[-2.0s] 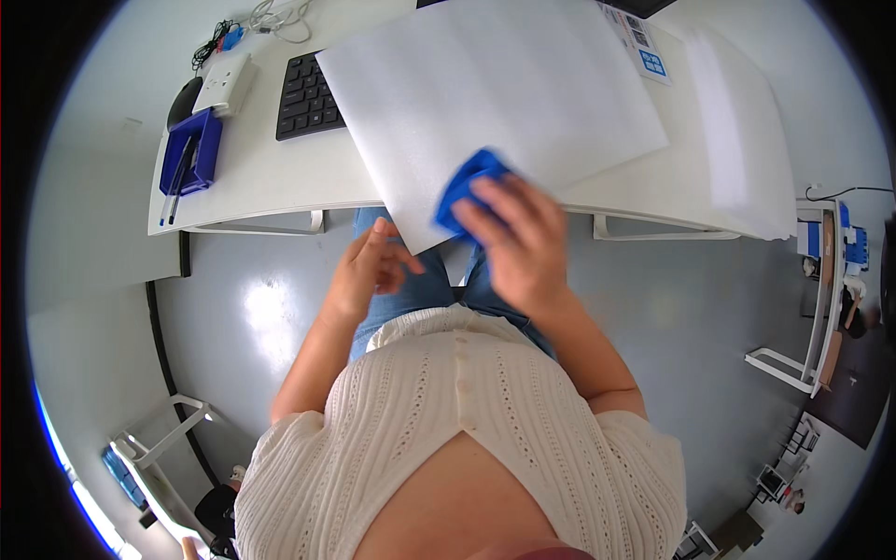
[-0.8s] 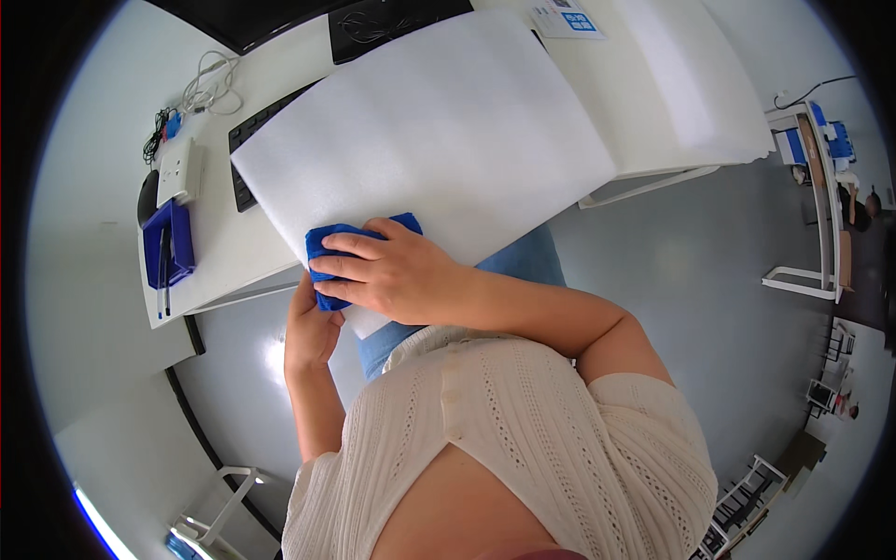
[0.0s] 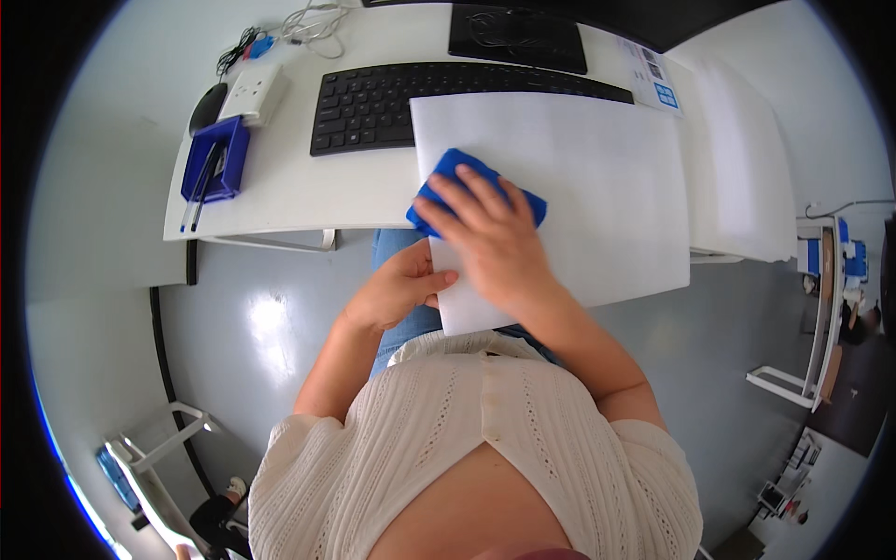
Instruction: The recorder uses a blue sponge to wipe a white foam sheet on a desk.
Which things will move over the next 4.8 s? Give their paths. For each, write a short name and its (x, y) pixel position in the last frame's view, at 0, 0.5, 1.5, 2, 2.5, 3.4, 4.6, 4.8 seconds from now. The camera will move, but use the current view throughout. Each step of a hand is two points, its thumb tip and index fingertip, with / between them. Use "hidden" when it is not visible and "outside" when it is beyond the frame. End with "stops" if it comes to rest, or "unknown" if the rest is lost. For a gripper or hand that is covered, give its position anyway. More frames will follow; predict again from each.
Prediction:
blue cleaning cloth: (469, 196) (583, 147) (589, 100) (660, 175) (551, 109) (478, 279) (668, 187) (619, 129)
white foam sheet: (560, 203) (549, 209) (536, 209) (545, 210) (542, 208) (521, 182) (506, 180) (512, 199)
left hand: (453, 273)/(454, 264) (431, 245)/(446, 242) (434, 231)/(448, 228) (435, 235)/(449, 232) (441, 231)/(454, 227) (398, 229)/(413, 209) (365, 202)/(371, 179) (382, 204)/(389, 179)
right hand: (457, 242)/(431, 206) (596, 186)/(574, 148) (596, 128)/(583, 99) (664, 207)/(666, 171) (586, 144)/(563, 100) (487, 330)/(474, 321) (659, 198)/(658, 166) (616, 169)/(616, 129)

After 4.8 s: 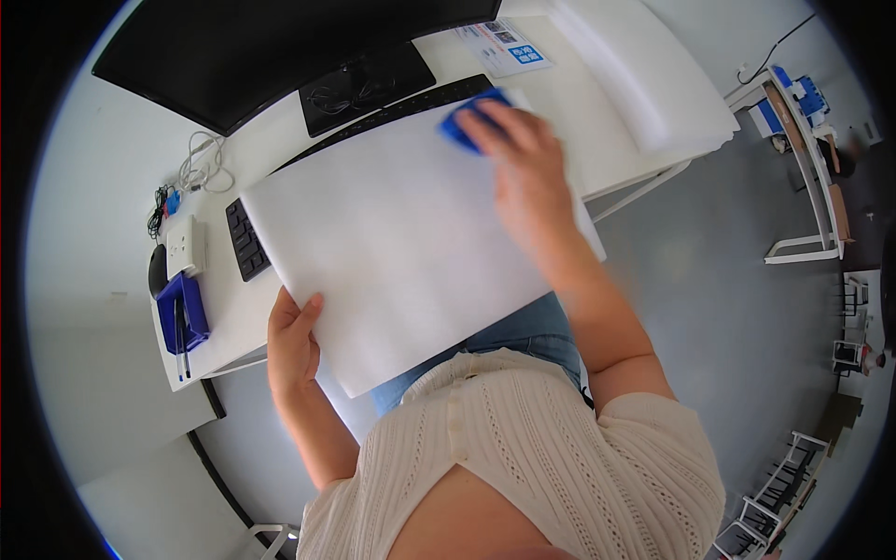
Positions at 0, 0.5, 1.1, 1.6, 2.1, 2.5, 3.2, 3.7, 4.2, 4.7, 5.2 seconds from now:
blue cleaning cloth: (473, 122) (483, 109) (661, 89) (663, 80) (767, 132) (556, 193) (326, 323) (554, 166) (322, 292) (479, 118) (407, 136)
white foam sheet: (417, 238) (410, 245) (395, 179) (383, 183) (328, 110) stops
white foam sheet: hidden hidden (639, 65) (630, 56) outside (374, 202) (407, 196) (403, 205) (407, 197) (395, 205) (379, 209)
left hand: (316, 295)/(315, 271) (326, 298)/(324, 273) (281, 228)/(274, 212) (280, 233)/(249, 214) (252, 260)/(242, 234) (251, 264)/(299, 239) (294, 263)/(308, 249) (295, 276)/(304, 253) (285, 269)/(309, 260) (292, 270)/(310, 252) (319, 289)/(321, 251)
right hand: (492, 160)/(470, 124) (494, 129)/(475, 110) (638, 101)/(666, 84) (658, 95)/(663, 79) (765, 156)/(775, 109) (560, 223)/(537, 220) (338, 359)/(311, 353) (566, 186)/(543, 161) (336, 323)/(308, 323) (501, 138)/(479, 114) (425, 152)/(399, 121)

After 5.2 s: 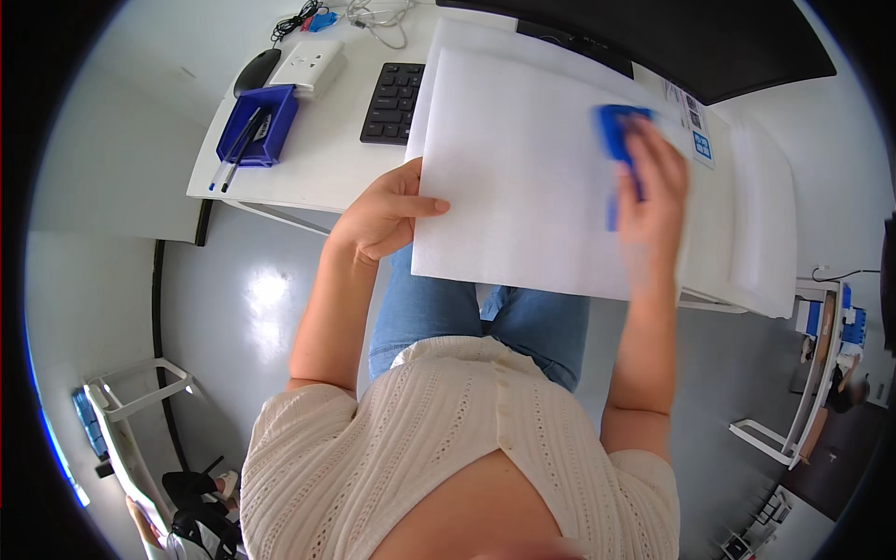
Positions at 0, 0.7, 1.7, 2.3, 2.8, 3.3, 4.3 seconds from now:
blue cleaning cloth: (620, 144) (677, 149) (497, 77) (687, 165) (675, 155) (661, 306) (544, 289)
white foam sheet: (546, 175) (558, 172) (570, 182) (561, 184) (552, 187) (561, 182) (566, 176)
left hand: (445, 198)/(457, 165) (449, 203)/(464, 162) (446, 183)/(454, 155) (435, 183)/(443, 154) (428, 180)/(431, 150) (430, 180)/(434, 151) (447, 179)/(454, 154)
right hand: (622, 167)/(626, 129) (683, 171)/(680, 143) (474, 88)/(466, 61) (691, 170)/(689, 153) (680, 176)/(674, 150) (660, 331)/(659, 305) (546, 316)/(530, 307)

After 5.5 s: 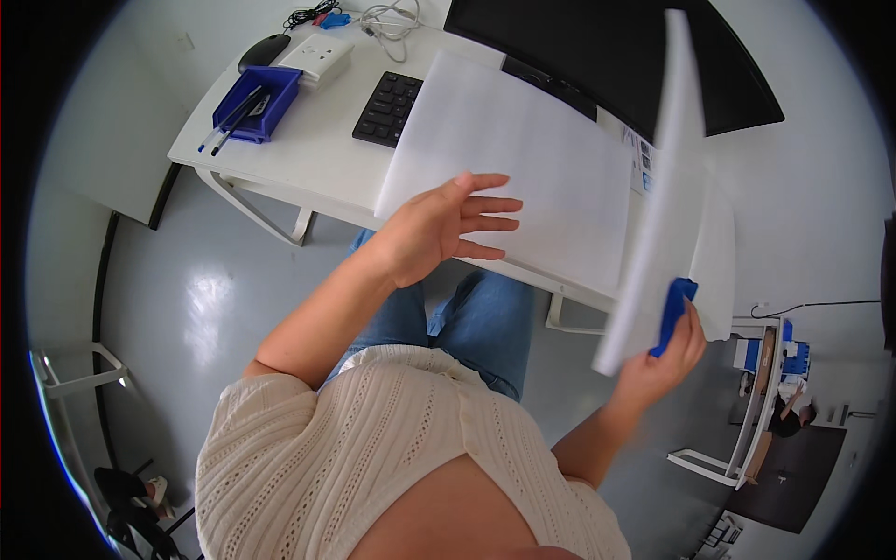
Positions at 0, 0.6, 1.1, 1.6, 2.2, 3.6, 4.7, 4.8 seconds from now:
blue cleaning cloth: (673, 314) (555, 251) (440, 220) (638, 268) (451, 184) (553, 129) (464, 110) (503, 102)
white foam sheet: (665, 196) (532, 182) (537, 188) (523, 188) (531, 187) (525, 200) stops
left hand: (475, 174)/(511, 191) (419, 186)/(438, 181) (404, 191)/(422, 181) (396, 192)/(412, 182) (407, 220)/(416, 179) (429, 217)/(430, 192) (432, 207)/(433, 195) (426, 208)/(429, 192)
right hand: (658, 320)/(680, 303) (557, 281)/(556, 237) (426, 253)/(419, 226) (634, 285)/(638, 265) (446, 211)/(423, 187) (553, 149)/(538, 122) (464, 124)/(442, 99) (503, 118)/(485, 90)

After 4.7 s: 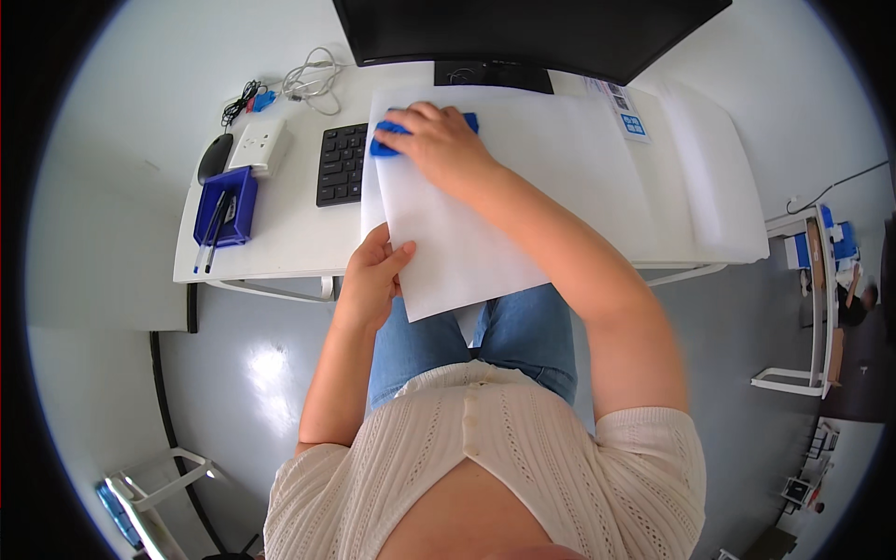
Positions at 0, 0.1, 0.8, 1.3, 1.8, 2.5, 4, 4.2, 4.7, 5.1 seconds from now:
blue cleaning cloth: (409, 134) (444, 109) (648, 153) (603, 138) (641, 273) (548, 132) (419, 111) (389, 156) (428, 279) (597, 251)
white foam sheet: (511, 196) (508, 199) (506, 203) (501, 202) (504, 201) (493, 204) (514, 199) (514, 200) (510, 205) (505, 210)
left hand: (414, 242)/(414, 228) (409, 245)/(410, 226) (407, 243)/(404, 221) (403, 242)/(402, 220) (399, 240)/(400, 220) (406, 249)/(404, 227) (415, 243)/(411, 222) (403, 239)/(408, 223) (392, 233)/(409, 223) (393, 240)/(398, 221)
right hand: (415, 148)/(384, 134) (452, 124)/(422, 105) (650, 162)/(646, 146) (612, 161)/(597, 132) (654, 294)/(645, 263) (550, 156)/(528, 134) (417, 133)/(390, 119) (403, 172)/(372, 176) (431, 320)/(412, 314) (609, 278)/(594, 271)

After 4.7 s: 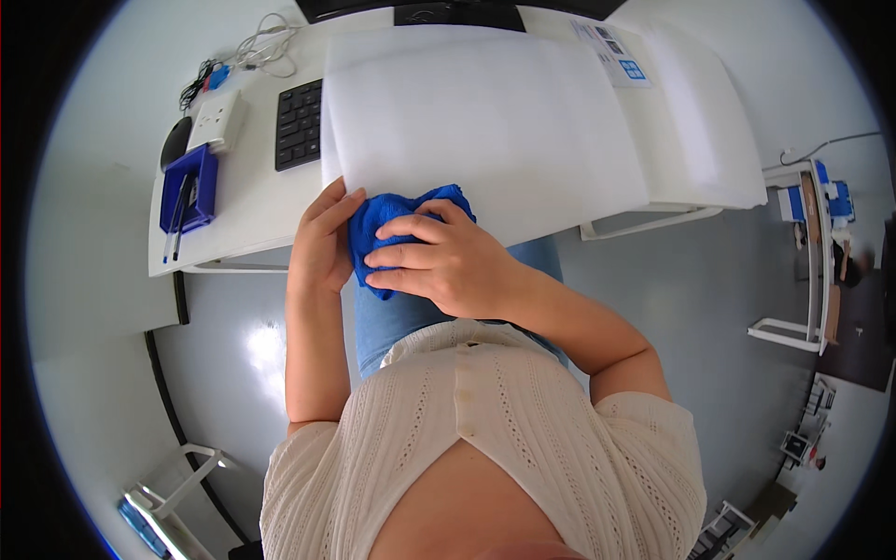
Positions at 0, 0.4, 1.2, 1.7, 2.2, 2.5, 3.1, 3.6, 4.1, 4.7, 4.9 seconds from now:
blue cleaning cloth: (396, 234) (582, 192) (490, 116) (642, 165) (589, 125) (595, 122) (717, 133) (717, 118) (738, 168) (604, 147) (345, 208)
white foam sheet: (483, 147) (478, 154) (481, 159) (456, 111) (445, 121) (451, 114) (462, 115) stops
white foam sheet: hidden hidden hidden hidden hidden hidden (705, 109) (690, 106) outside (450, 130) (461, 129)
left hand: (355, 189)/(374, 176) (357, 196)/(363, 176) (357, 195)/(360, 172) (296, 126)/(288, 101) (306, 146)/(277, 120) (325, 148)/(292, 116) (419, 222)/(431, 169) (428, 220)/(433, 179) (251, 156)/(334, 119) (341, 174)/(368, 165) (313, 188)/(348, 179)
right hand: (403, 278)/(382, 273) (597, 220)/(580, 213) (488, 153)/(462, 127) (651, 185)/(648, 150) (601, 144)/(596, 111) (603, 140)/(600, 107) (704, 136)/(726, 125) (714, 131)/(720, 124) (724, 217)/(723, 180) (594, 174)/(583, 131) (378, 258)/(337, 234)

